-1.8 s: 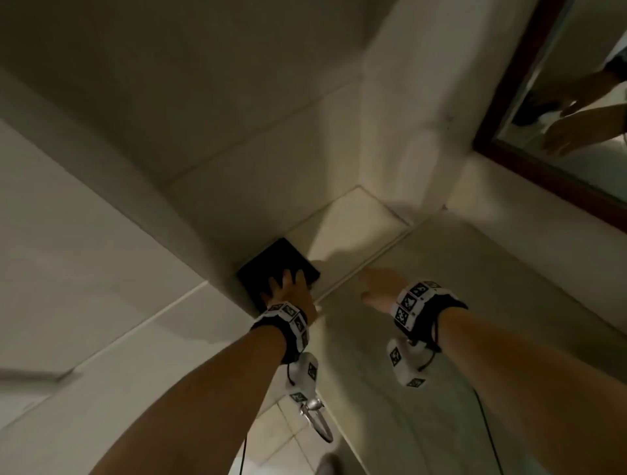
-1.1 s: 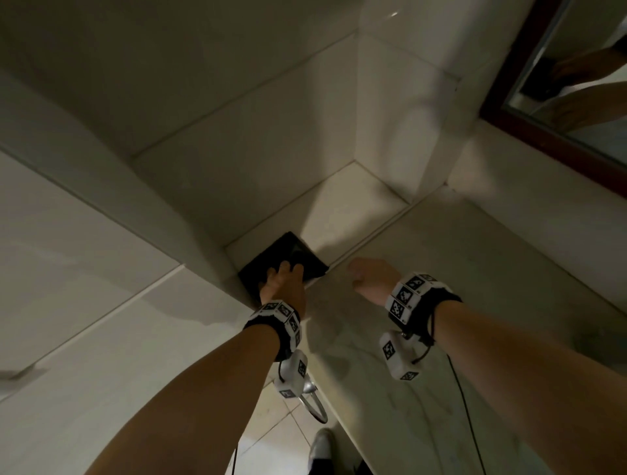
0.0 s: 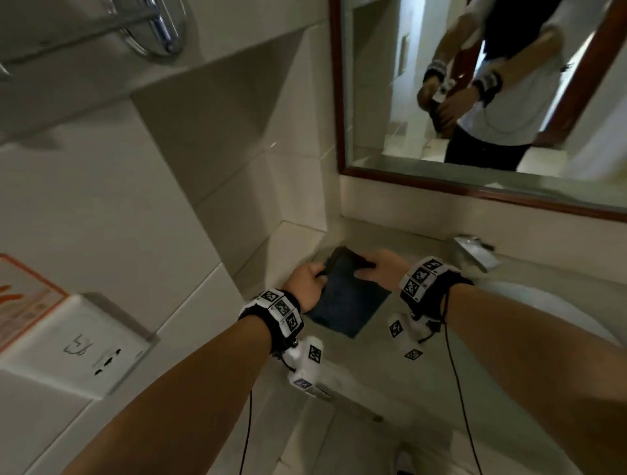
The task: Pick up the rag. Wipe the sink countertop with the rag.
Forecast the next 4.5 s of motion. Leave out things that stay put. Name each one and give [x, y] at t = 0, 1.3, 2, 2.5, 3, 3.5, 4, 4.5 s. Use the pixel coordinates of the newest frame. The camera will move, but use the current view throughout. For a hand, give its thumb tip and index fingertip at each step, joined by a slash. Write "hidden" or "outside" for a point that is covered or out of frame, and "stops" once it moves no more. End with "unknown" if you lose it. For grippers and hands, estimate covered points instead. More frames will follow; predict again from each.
dark folded rag: [346, 292] outside [558, 449] [563, 450] outside [558, 437] [562, 436] [551, 436]
left hand: [323, 278]/[330, 282] [604, 450]/[606, 449] [497, 428]/[493, 394] [496, 449]/[497, 388] stops
right hand: [355, 272]/[355, 269] outside [534, 453]/[543, 423] [533, 444]/[557, 422] [597, 449]/outside [526, 425]/[551, 408] [528, 420]/[551, 403] [516, 422]/[543, 404]

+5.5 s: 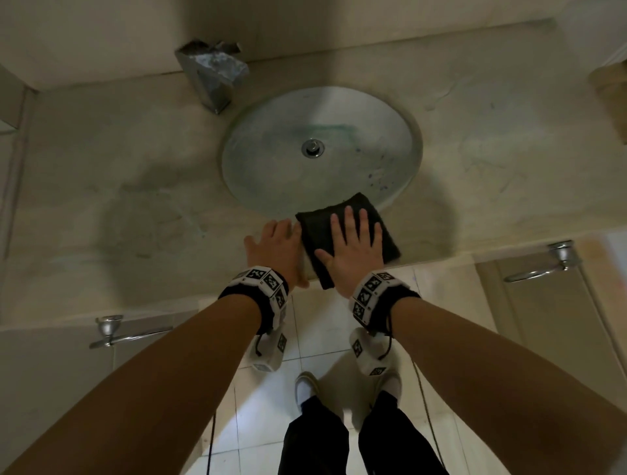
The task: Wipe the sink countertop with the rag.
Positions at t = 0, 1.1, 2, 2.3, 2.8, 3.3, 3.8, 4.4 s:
dark folded rag: [346, 238] [424, 221] [428, 227] [347, 244] [357, 244] [492, 207] [478, 205] [493, 206]
left hand: [310, 284]/[299, 224] [309, 284]/[297, 224] [309, 285]/[298, 227] [309, 285]/[300, 227] [307, 283]/[297, 224] [408, 266]/[377, 215] stops
right hand: [318, 249]/[335, 216] [395, 228]/[418, 201] [396, 227]/[424, 205] [315, 255]/[334, 222] [331, 259]/[343, 220] [467, 216]/[480, 187] [449, 216]/[465, 185] [471, 217]/[480, 186]

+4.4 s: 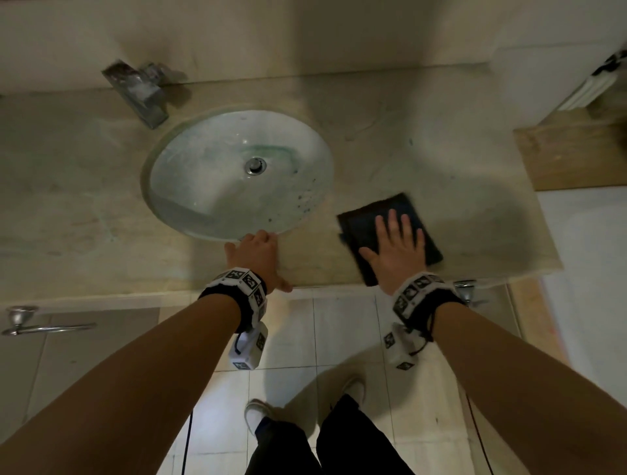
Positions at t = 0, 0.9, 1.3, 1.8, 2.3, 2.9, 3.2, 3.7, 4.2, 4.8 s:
dark folded rag: [388, 238] [334, 259] [349, 186] [345, 246] [349, 201] [327, 259] [327, 257] [388, 249] [524, 236] [397, 231]
left hand: [293, 288]/[277, 238] [294, 289]/[274, 247] [293, 289]/[273, 243] [294, 288]/[274, 243] [292, 289]/[274, 242] [293, 287]/[272, 239] [292, 286]/[273, 240] [334, 276]/[297, 235] [377, 256]/[348, 229] [370, 257]/[348, 229]
right hand: [363, 247]/[381, 217] [317, 278]/[316, 245] [324, 197]/[332, 169] [327, 263]/[328, 229] [323, 211]/[331, 182] [300, 275]/[311, 239] [300, 274]/[309, 239] [369, 263]/[371, 228] [510, 241]/[519, 214] [378, 250]/[376, 217]

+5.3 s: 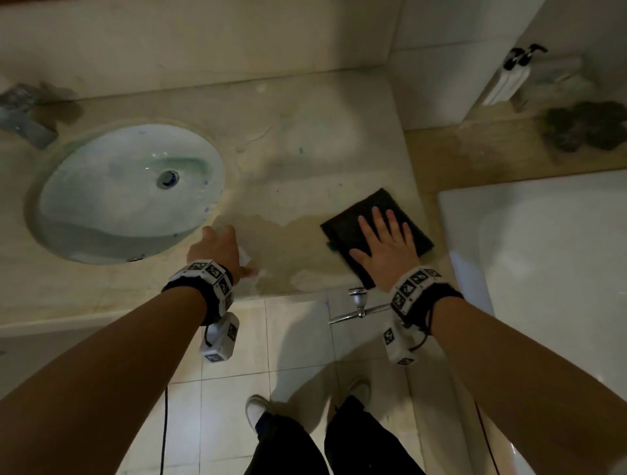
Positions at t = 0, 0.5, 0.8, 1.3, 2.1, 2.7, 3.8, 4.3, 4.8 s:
dark folded rag: [376, 237] [384, 239] [371, 250] [363, 213] [355, 201] [355, 240] [343, 156] [354, 228] [344, 181]
left hand: [258, 275]/[230, 242] [257, 274]/[230, 243] [256, 274]/[230, 240] [255, 275]/[230, 242] [256, 273]/[229, 241] [253, 268]/[229, 239] [242, 233]/[231, 198] stops
right hand: [351, 248]/[361, 217] [363, 247]/[381, 240] [351, 254]/[368, 254] [344, 220]/[360, 220] [336, 206]/[352, 207] [342, 243]/[354, 235] [327, 158]/[340, 155] [338, 232]/[352, 230] [328, 176]/[342, 182]

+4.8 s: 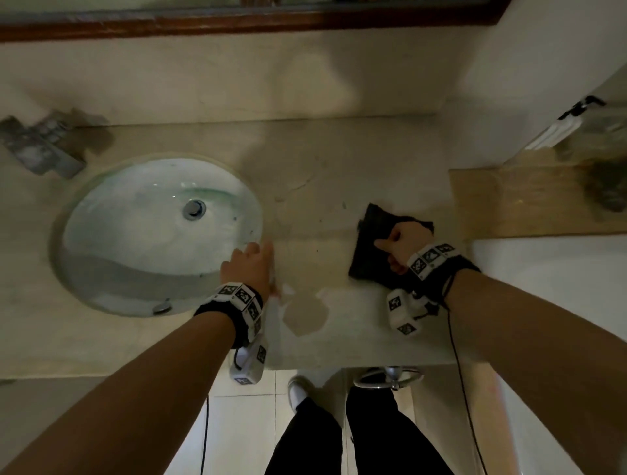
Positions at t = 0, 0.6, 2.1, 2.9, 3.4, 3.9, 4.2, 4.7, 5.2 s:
dark folded rag: [391, 249] [395, 256] [359, 298] [343, 251] [375, 285] [294, 234] [291, 224] [326, 282] [284, 215]
left hand: [279, 293]/[267, 248] [279, 297]/[269, 251] [283, 297]/[268, 242] [282, 295]/[265, 236] [283, 296]/[265, 237] [280, 293]/[262, 239] [280, 293]/[261, 237] [281, 288]/[253, 267] [280, 289]/[253, 262]
right hand: [374, 241]/[388, 249] [377, 251]/[395, 258] [344, 300]/[360, 298] [327, 251]/[342, 252] [358, 287]/[374, 285] [270, 235]/[288, 233] [272, 226]/[289, 227] [313, 288]/[329, 279] [268, 212]/[284, 217]

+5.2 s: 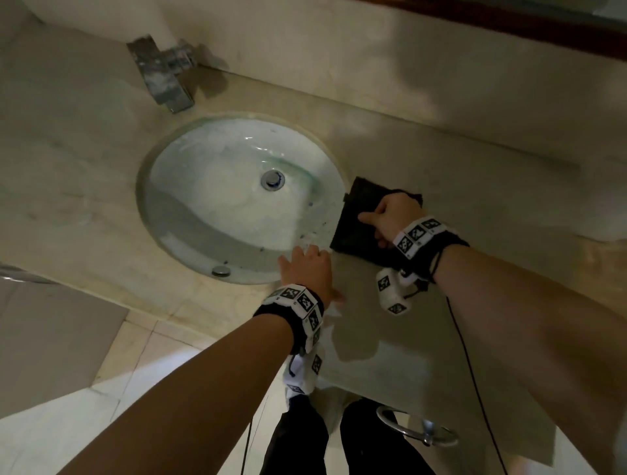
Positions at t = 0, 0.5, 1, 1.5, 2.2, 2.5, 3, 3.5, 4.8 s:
dark folded rag: [376, 223] [388, 259] [401, 295] [382, 222] [459, 331] [463, 312] [455, 219] [442, 305] [432, 303]
left hand: [345, 297]/[324, 259] [349, 300]/[325, 264] [348, 300]/[325, 263] [345, 299]/[324, 260] [368, 269]/[346, 225] [369, 262]/[349, 216] stops
right hand: [360, 215]/[375, 226] [369, 260]/[387, 262] [380, 291]/[400, 294] [365, 214]/[380, 224] [441, 321]/[461, 328] [446, 300]/[462, 308] [441, 209]/[455, 217] [424, 305]/[441, 306] [418, 304]/[435, 301]

